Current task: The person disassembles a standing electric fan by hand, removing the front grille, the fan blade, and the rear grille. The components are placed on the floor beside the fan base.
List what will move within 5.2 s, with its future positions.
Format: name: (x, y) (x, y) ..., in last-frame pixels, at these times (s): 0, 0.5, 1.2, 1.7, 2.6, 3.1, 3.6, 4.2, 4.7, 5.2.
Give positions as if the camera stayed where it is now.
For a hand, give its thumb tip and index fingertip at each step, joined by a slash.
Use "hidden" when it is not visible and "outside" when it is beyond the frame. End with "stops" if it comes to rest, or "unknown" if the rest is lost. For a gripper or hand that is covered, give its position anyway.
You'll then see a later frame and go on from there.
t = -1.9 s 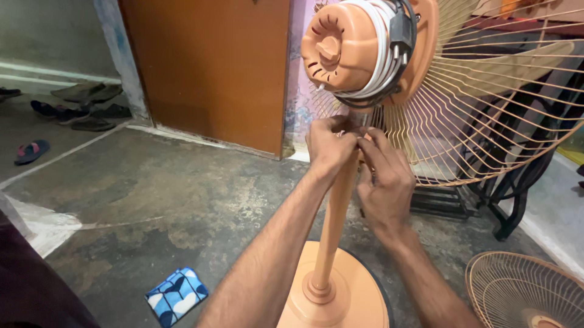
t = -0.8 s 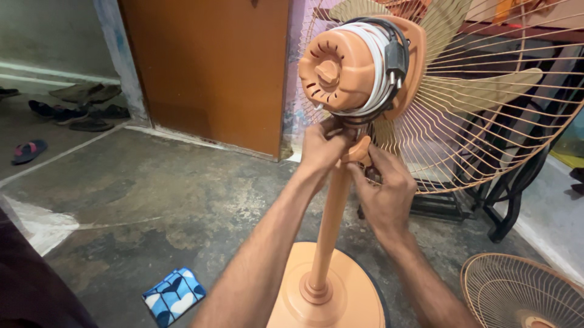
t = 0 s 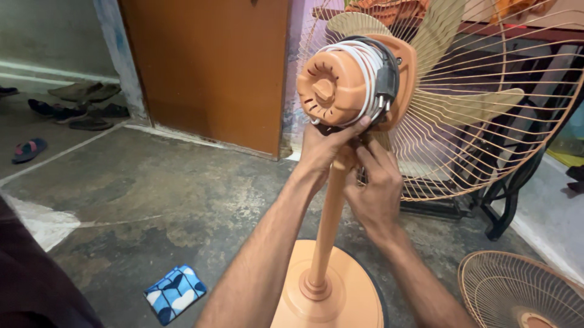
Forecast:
peach pedestal fan: (358, 123) (356, 123) (351, 124) (357, 126) (362, 125) (357, 123) (350, 124) (337, 124) (338, 131) (328, 128)
left hand: (367, 125)/(359, 108) (330, 168)/(325, 141) (343, 166)/(332, 152) (347, 164)/(338, 152) (361, 165)/(356, 149) (358, 184)/(331, 153) (356, 184)/(331, 155) (333, 188)/(325, 179) (360, 252)/(330, 197) (355, 218)/(342, 198)
right hand: (353, 167)/(355, 144) (344, 187)/(347, 177) (325, 201)/(325, 187) (328, 197)/(338, 185) (329, 197)/(350, 176) (347, 196)/(336, 191) (325, 207)/(334, 190) (320, 210)/(330, 193) (384, 182)/(367, 187) (358, 184)/(343, 178)

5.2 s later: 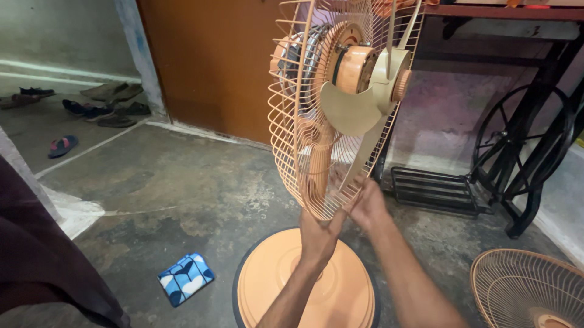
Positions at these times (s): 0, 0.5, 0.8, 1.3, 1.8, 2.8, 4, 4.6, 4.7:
peach pedestal fan: (325, 123) (327, 125) (331, 128) (344, 132) (359, 138) (351, 134) stops
round peach blade cap nut: (402, 85) (402, 85) (402, 85) (402, 85) (402, 85) (402, 85) (402, 85) (360, 92) (359, 91)
left hand: (344, 206)/(334, 188) (349, 206)/(349, 188) (345, 210)/(331, 181) (340, 209)/(324, 184) (329, 210)/(335, 205) (293, 173)/(290, 157) (286, 164)/(267, 162) (342, 112)/(340, 114) (345, 117)/(339, 117)
right hand: (357, 178)/(343, 171) (348, 180)/(336, 178) (345, 183)/(333, 182) (352, 190)/(339, 185) (356, 198)/(347, 192) (417, 183)/(410, 168) (429, 160)/(449, 157) (353, 108)/(382, 87) (353, 109)/(381, 87)

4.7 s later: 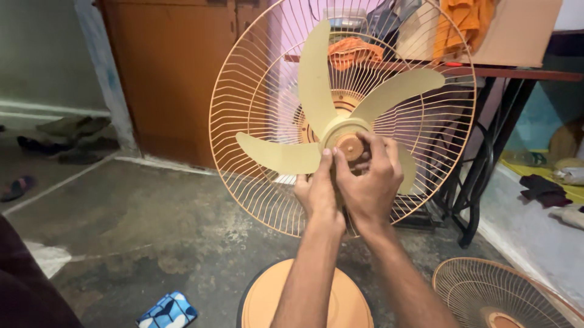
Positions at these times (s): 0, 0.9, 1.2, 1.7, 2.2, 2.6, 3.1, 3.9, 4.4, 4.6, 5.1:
left hand: (327, 153)/(320, 152) (325, 152)/(330, 153) (324, 152)/(327, 153) (325, 153)/(329, 149) (321, 154)/(324, 151) (316, 149)/(327, 144) (315, 150)/(331, 146) (316, 151)/(326, 149) (316, 155)/(330, 142) (317, 155)/(326, 145) (319, 153)/(328, 150)
right hand: (335, 149)/(357, 132) (336, 158)/(356, 136) (339, 160)/(359, 134) (342, 160)/(358, 132) (334, 161)/(360, 133) (330, 151)/(357, 133) (333, 152)/(355, 131) (331, 156)/(360, 136) (325, 144)/(364, 150) (327, 139)/(361, 141) (324, 151)/(363, 148)

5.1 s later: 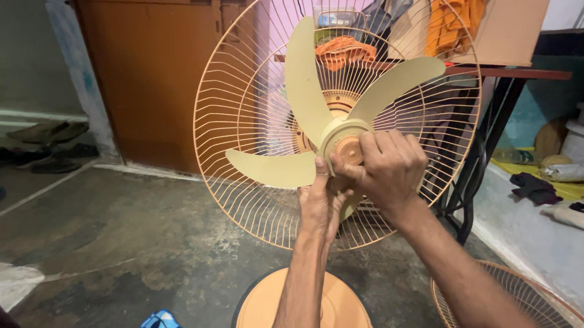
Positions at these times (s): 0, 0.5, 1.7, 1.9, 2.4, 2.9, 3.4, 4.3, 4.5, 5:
left hand: (320, 159)/(328, 155) (318, 164)/(328, 159) (324, 163)/(334, 157) (323, 162)/(332, 150) (324, 165)/(333, 157) (333, 167)/(329, 159) (332, 162)/(333, 156) (336, 177)/(322, 179) (356, 184)/(333, 204) (346, 152)/(345, 138)
right hand: (326, 158)/(368, 153) (327, 159)/(368, 146) (332, 150)/(370, 157) (333, 142)/(367, 157) (356, 170)/(373, 142) (351, 167)/(361, 137) (351, 166)/(367, 133) (350, 170)/(364, 134) (350, 167)/(359, 131) (351, 170)/(365, 132)

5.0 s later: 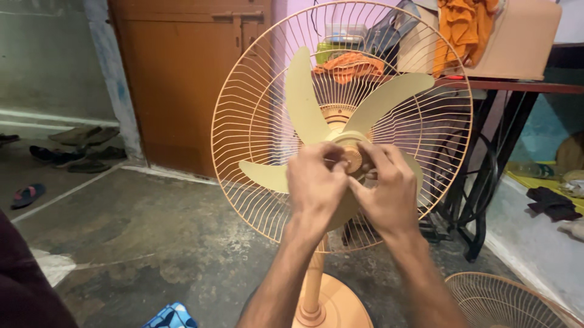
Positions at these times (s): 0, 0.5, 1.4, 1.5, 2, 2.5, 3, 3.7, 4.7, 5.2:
left hand: (343, 160)/(342, 147) (328, 164)/(307, 156) (329, 159)/(308, 155) (329, 159)/(309, 155) (329, 160)/(307, 156) (329, 161)/(308, 156) (328, 159)/(306, 154) (337, 159)/(335, 150) (339, 162)/(334, 148) (343, 162)/(338, 151)
right hand: (348, 177)/(360, 143) (349, 175)/(362, 150) (340, 164)/(359, 156) (340, 168)/(362, 155) (350, 163)/(360, 146) (350, 165)/(360, 142) (354, 163)/(363, 144) stops

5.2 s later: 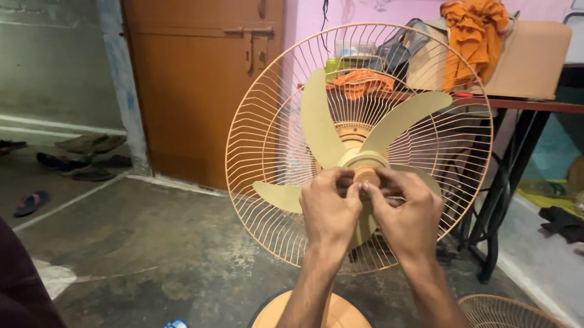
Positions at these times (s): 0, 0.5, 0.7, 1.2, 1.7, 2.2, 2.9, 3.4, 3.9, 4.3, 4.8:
left hand: (356, 182)/(351, 170) (352, 179)/(346, 170) (351, 180)/(344, 169) (354, 183)/(347, 173) (353, 183)/(347, 172) (351, 178)/(350, 168) (347, 171)/(337, 168) (343, 188)/(341, 151) (356, 183)/(344, 150) (355, 176)/(343, 149) (354, 174)/(342, 149)

